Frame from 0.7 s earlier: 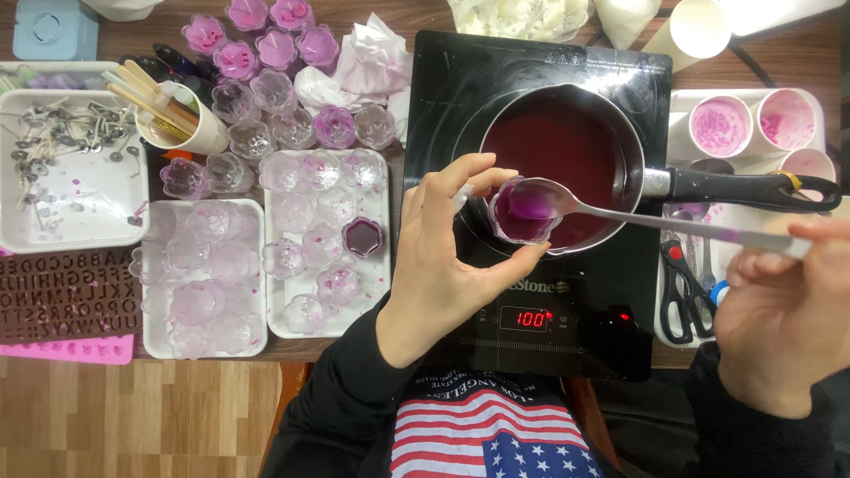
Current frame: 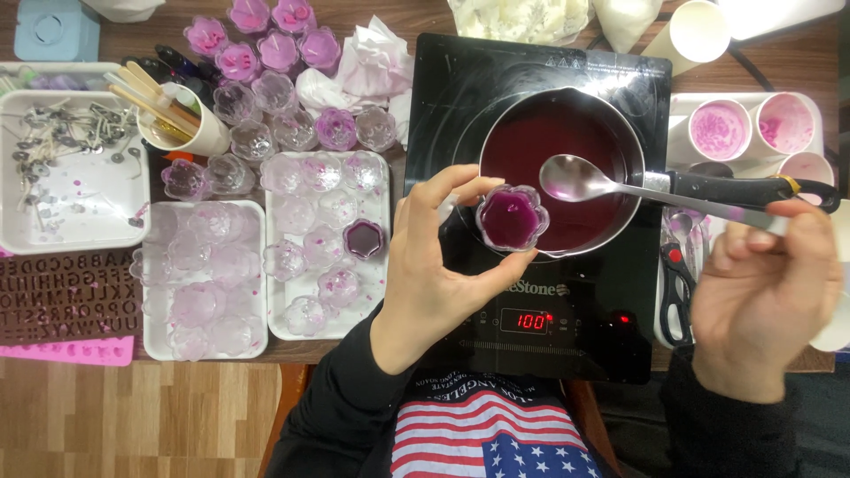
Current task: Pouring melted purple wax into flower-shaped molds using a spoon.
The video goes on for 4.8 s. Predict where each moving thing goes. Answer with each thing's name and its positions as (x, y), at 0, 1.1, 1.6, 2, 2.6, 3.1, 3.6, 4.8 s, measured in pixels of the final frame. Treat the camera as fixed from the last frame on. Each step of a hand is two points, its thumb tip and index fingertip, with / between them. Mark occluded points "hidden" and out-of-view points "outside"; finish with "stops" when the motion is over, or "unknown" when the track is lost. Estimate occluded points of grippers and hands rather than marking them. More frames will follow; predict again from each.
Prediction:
clear flower-shaped mold: (511, 218) (490, 224) (523, 211) (526, 210) (518, 213) (502, 212) (498, 213) (521, 207)
long metal spoon: (664, 198) (619, 200) (669, 190) (656, 228) (681, 200) (612, 200) (608, 199) (642, 242)
left hand: (525, 251)/(471, 169) (509, 257)/(447, 175) (537, 241)/(491, 154) (537, 242)/(489, 154) (532, 244)/(481, 160) (518, 244)/(459, 166) (516, 246)/(456, 164) (536, 237)/(486, 158)
right hand: (800, 227)/(776, 236) (735, 218)/(715, 222) (823, 208)/(794, 222) (815, 270)/(790, 270) (826, 244)/(799, 247) (727, 215)/(707, 220) (718, 209)/(696, 212) (823, 287)/(796, 280)

